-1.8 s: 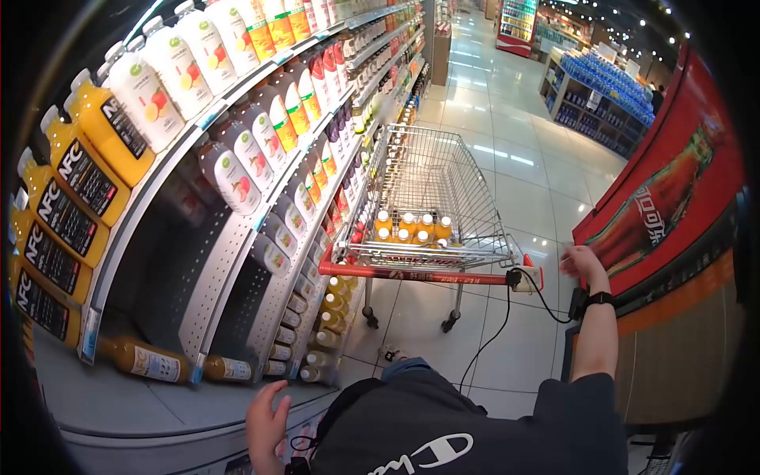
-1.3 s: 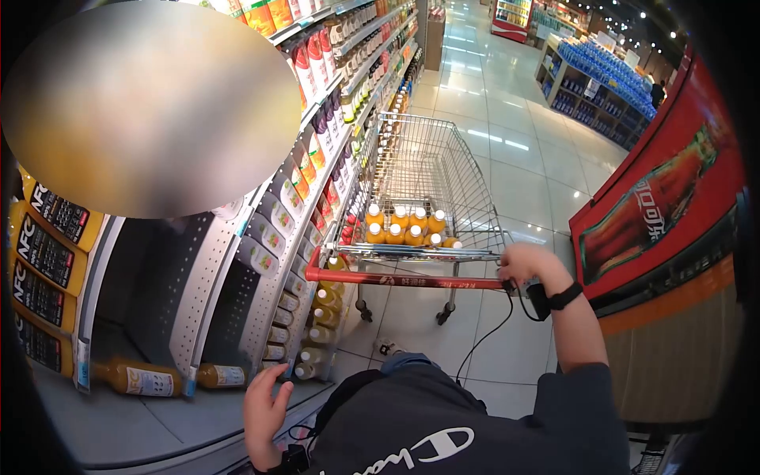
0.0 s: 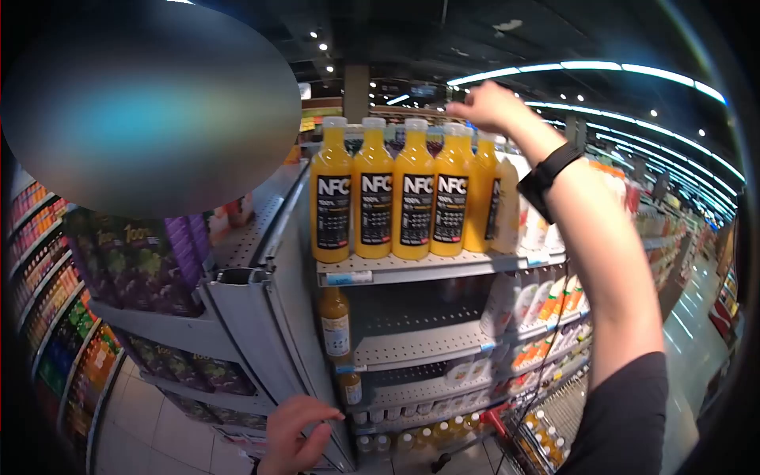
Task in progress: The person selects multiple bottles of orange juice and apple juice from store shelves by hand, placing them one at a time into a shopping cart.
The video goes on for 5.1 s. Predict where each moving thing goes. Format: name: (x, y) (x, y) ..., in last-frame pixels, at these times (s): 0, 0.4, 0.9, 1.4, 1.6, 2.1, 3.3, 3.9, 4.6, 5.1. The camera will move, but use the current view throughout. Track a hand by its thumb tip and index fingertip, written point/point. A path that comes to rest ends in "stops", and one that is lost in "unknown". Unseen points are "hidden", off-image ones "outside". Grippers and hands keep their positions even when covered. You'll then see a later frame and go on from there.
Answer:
NFC orange juice bottle: (450, 196) (450, 197) (457, 198) (494, 221) (495, 242) (437, 280) (498, 390) (544, 421) (586, 385) (542, 411)
NFC orange juice bottle: (481, 196) (479, 202) (489, 203) (515, 209) (530, 212) (552, 236) (581, 458) (563, 468) stops
left hand: (334, 424)/(337, 415) (315, 428)/(317, 423) (365, 401)/(369, 391) (498, 252)/(470, 205) (511, 253)/(489, 213) (499, 287)/(464, 242) (532, 400)/(503, 365) (555, 423)/(568, 396) (526, 426)/(526, 406) (529, 425)/(523, 407)
right hand: (449, 108)/(473, 104) (439, 132)/(468, 137) (463, 132)/(486, 133) (508, 212)/(538, 188) (578, 211)/(558, 191) (607, 175)/(596, 198) (588, 446)/(594, 443) (588, 417)/(582, 422) (591, 386)/(592, 380) (543, 407)/(546, 409)

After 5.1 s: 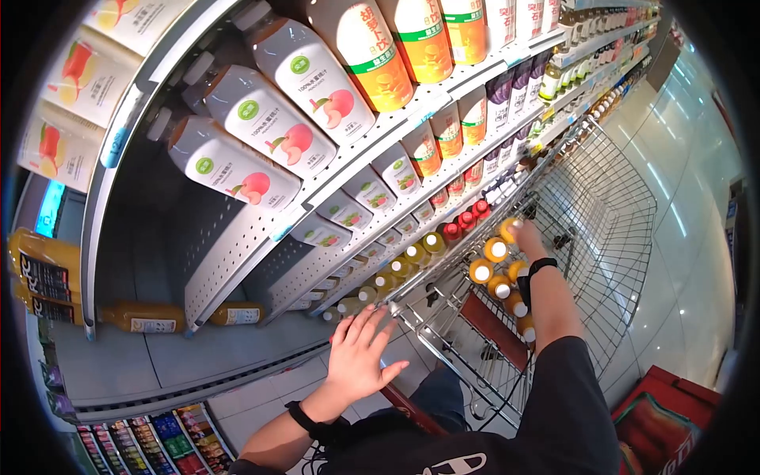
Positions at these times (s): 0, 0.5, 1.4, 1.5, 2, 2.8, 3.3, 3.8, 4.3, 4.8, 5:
NFC orange juice bottle: (45, 164) (45, 164) (45, 164) (45, 164) (35, 205) (578, 311) (531, 243) (526, 249) stops
NFC orange juice bottle: (35, 269) (35, 269) (35, 269) (35, 269) (35, 269) (35, 269) (35, 269) (35, 269) (35, 269) (46, 233) (42, 250)
left hand: (407, 362)/(393, 323) (406, 369)/(391, 339) (197, 421)/(195, 407) (193, 422)/(192, 409) (188, 418)/(187, 407) (273, 388)/(275, 375) (293, 382)/(292, 369) (290, 377)/(292, 362) (204, 394)/(207, 379) (184, 418)/(182, 404) (176, 416)/(173, 403)
right hand: (508, 229)/(517, 227) (525, 241)/(535, 223) unknown

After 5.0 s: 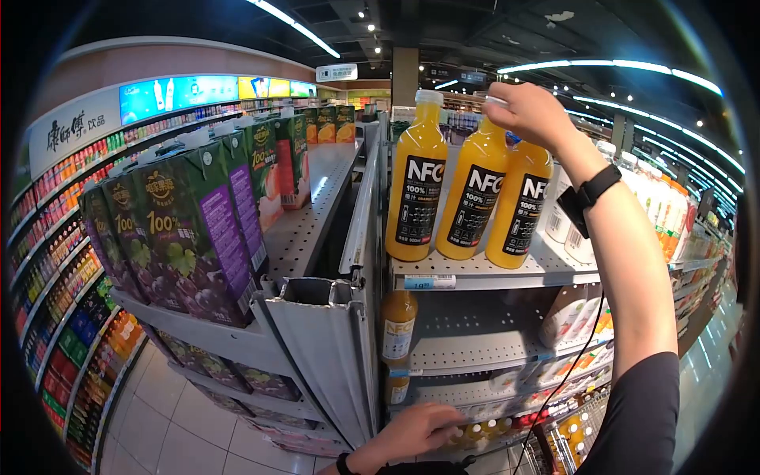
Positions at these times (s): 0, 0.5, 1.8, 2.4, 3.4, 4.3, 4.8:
shopping cart with red handle: (572, 439) (572, 439) (572, 439) (572, 439) (572, 439) (585, 443) (599, 443)
NFC orange juice bottle: (520, 202) (585, 365) (616, 442) (586, 445) (598, 437) hidden hidden
NFC orange juice bottle: (473, 190) (545, 334) (506, 403) (534, 439) (621, 440) hidden hidden
left hand: (456, 430)/(462, 415) (526, 388)/(500, 323) (561, 411)/(538, 389) (576, 428)/(575, 403) (569, 435)/(579, 417) (570, 437)/(566, 427) (527, 457)/(537, 445)
right hand: (485, 106)/(501, 106) (586, 282)/(606, 254) (622, 440)/(629, 436) (593, 441)/(593, 442) (624, 437)/(627, 434) (598, 461)/(602, 454) (634, 469)/(639, 457)

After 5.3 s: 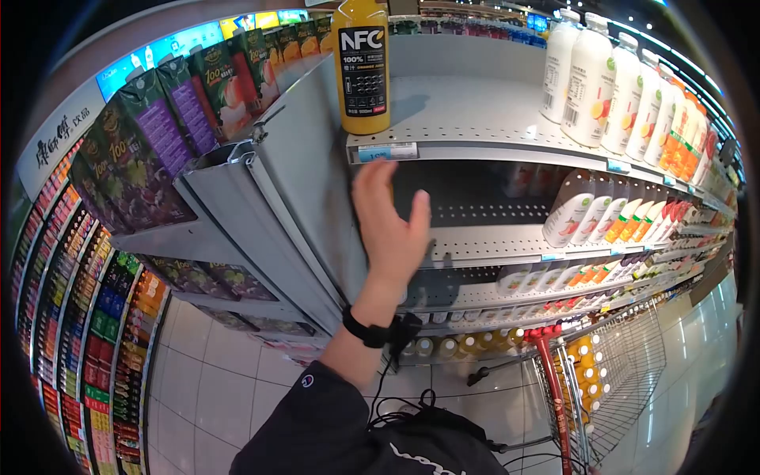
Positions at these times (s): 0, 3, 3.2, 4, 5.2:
shopping cart with red handle: (594, 386) hidden (622, 377) (620, 390) (620, 410)
white apple juice bottle: (559, 69) hidden (542, 54) (646, 179) hidden

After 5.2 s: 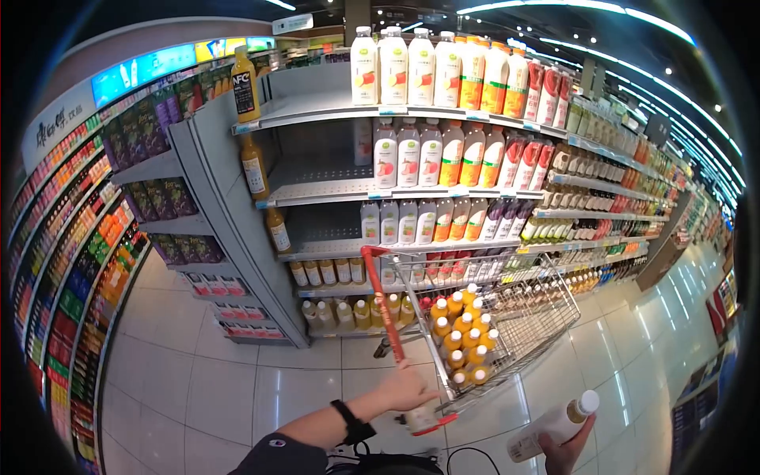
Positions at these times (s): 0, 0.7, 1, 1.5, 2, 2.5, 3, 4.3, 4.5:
shopping cart with red handle: (475, 323) (455, 325) (445, 325) (442, 312) (437, 306) (437, 314) (416, 302) (438, 328) (456, 326)
white apple juice bottle: (552, 429) (536, 319) (499, 337) (469, 369) (456, 376) (457, 336) stops
left hand: (435, 395)/(417, 393) (369, 369)/(365, 360) (343, 375)/(344, 357) (341, 374)/(345, 355) (333, 365)/(338, 349) (324, 372)/(326, 359) (325, 372)/(327, 358) (348, 404)/(362, 399) (365, 320)/(373, 300)
right hand: (544, 434)/(585, 399) (537, 331)/(543, 306) (501, 351)/(494, 335) (474, 376)/(462, 364) (473, 377)/(459, 370) (484, 140)/(482, 128) (394, 38)/(392, 29) (371, 396)/(393, 369) (397, 411)/(410, 413)

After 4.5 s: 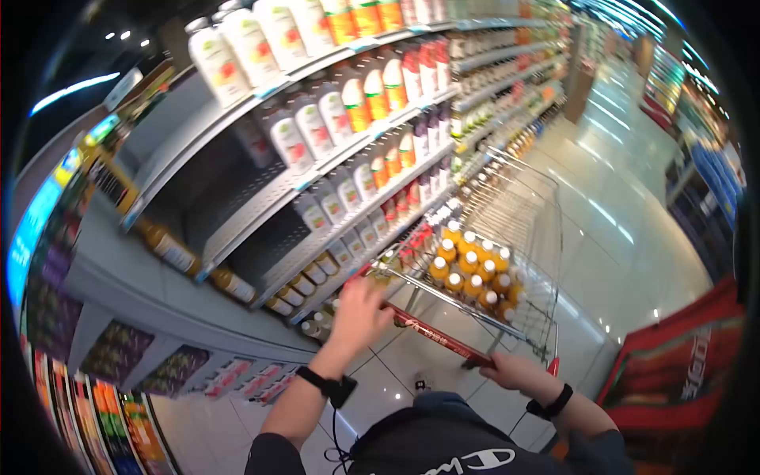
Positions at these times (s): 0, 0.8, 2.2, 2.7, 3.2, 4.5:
shopping cart with red handle: (481, 261) (496, 254) (498, 244) (481, 234) hidden (286, 130)
white apple juice bottle: (252, 50) (252, 50) (252, 50) (252, 50) (252, 50) (266, 37)
left hand: (394, 318)/(387, 293) (438, 297)/(420, 256) (393, 214)/(392, 193) (373, 193)/(372, 185) unknown
right hand: (483, 371)/(491, 363) (541, 337)/(534, 326) (481, 331)/(489, 317) (455, 316)/(461, 305) unknown

